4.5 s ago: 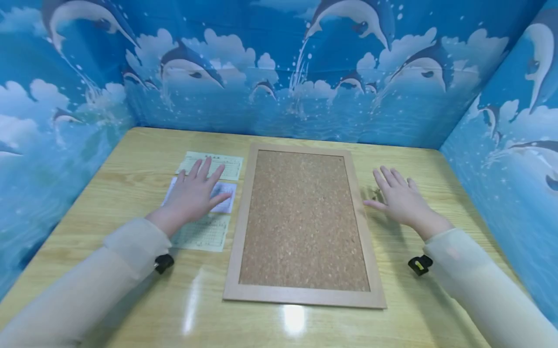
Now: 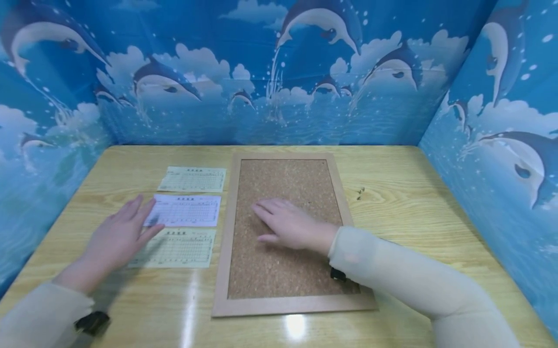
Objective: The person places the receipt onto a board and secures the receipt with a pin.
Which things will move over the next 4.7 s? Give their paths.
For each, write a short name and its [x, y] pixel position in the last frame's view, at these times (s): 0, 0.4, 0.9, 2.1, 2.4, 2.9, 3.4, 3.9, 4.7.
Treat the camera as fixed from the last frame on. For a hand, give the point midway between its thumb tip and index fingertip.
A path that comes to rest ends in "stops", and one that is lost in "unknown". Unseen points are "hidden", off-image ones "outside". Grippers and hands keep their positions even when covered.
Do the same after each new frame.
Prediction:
left hand: [156, 212] [153, 215] [147, 221] [143, 236] [144, 239] [143, 242] [142, 246] [139, 251] [136, 245]

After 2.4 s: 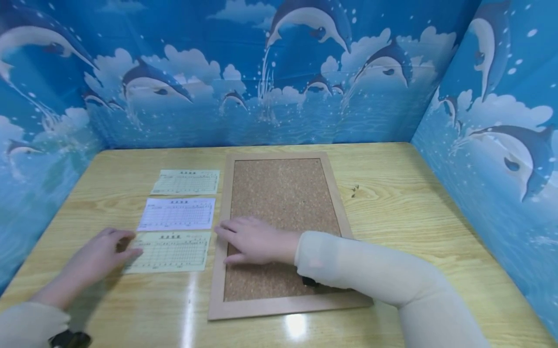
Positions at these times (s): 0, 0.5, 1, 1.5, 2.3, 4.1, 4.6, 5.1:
pale green paper receipt: [169, 251] [169, 251] [169, 251] [166, 262] [161, 258] [165, 247] [169, 247] [173, 245]
left hand: [137, 244] [136, 246] [135, 251] [132, 255] [129, 250] [131, 245] unknown

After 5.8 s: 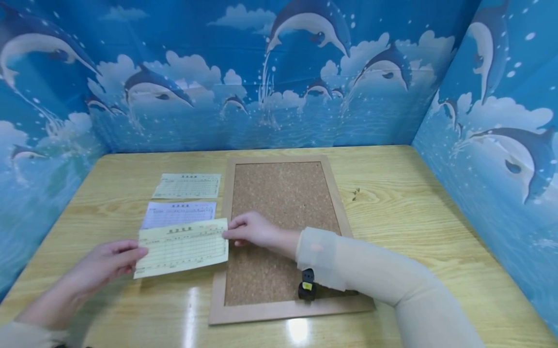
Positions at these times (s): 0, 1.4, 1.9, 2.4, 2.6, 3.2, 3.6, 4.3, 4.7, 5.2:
pale green paper receipt: [183, 247] [208, 239] [216, 237] [224, 234] [226, 233] [235, 229] [246, 225] [258, 218] [263, 215] [270, 213]
left hand: [145, 253] [167, 243] [176, 239] [185, 236] [188, 234] [197, 230] [207, 225] [220, 219] [226, 216] [232, 211]
right hand: [222, 237] [246, 226] [253, 225] [261, 223] [264, 222] [271, 217] [281, 214] [294, 210] [299, 208] [304, 207]

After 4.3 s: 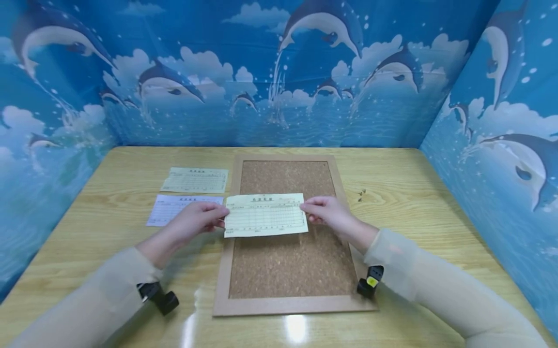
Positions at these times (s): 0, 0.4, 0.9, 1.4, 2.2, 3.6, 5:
pale green paper receipt: [265, 215] [270, 212] [277, 211] [279, 209] [284, 203] [289, 193] [289, 189]
left hand: [228, 214] [234, 211] [240, 207] [244, 205] [248, 199] [254, 189] [255, 186]
right hand: [300, 208] [305, 206] [311, 206] [313, 204] [317, 199] [321, 189] [322, 186]

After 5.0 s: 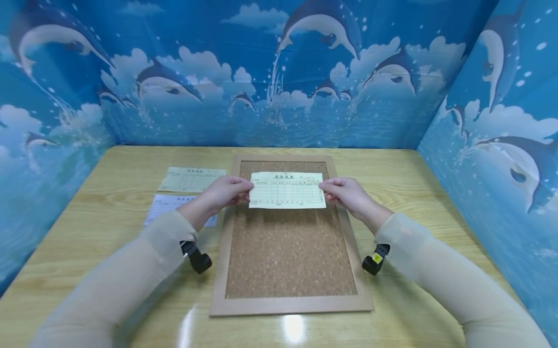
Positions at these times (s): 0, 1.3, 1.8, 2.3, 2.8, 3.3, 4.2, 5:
pale green paper receipt: [287, 189] [286, 187] [286, 183] [287, 181] [286, 180] stops
left hand: [253, 186] [253, 184] [254, 181] [255, 179] [255, 178] [254, 176] stops
right hand: [319, 186] [319, 183] [319, 179] [318, 179] [317, 177] [314, 174] stops

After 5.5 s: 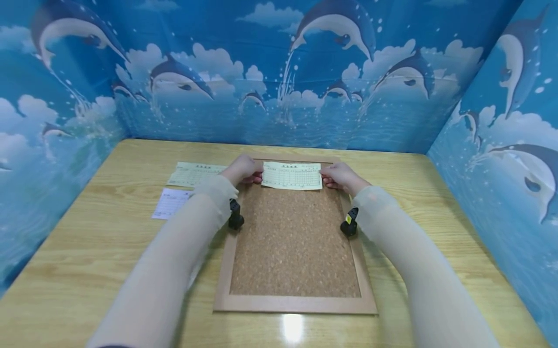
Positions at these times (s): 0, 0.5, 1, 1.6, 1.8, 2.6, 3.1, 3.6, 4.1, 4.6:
left hand: [261, 171] [262, 172] [262, 172] [278, 181] [285, 190] [288, 193] stops

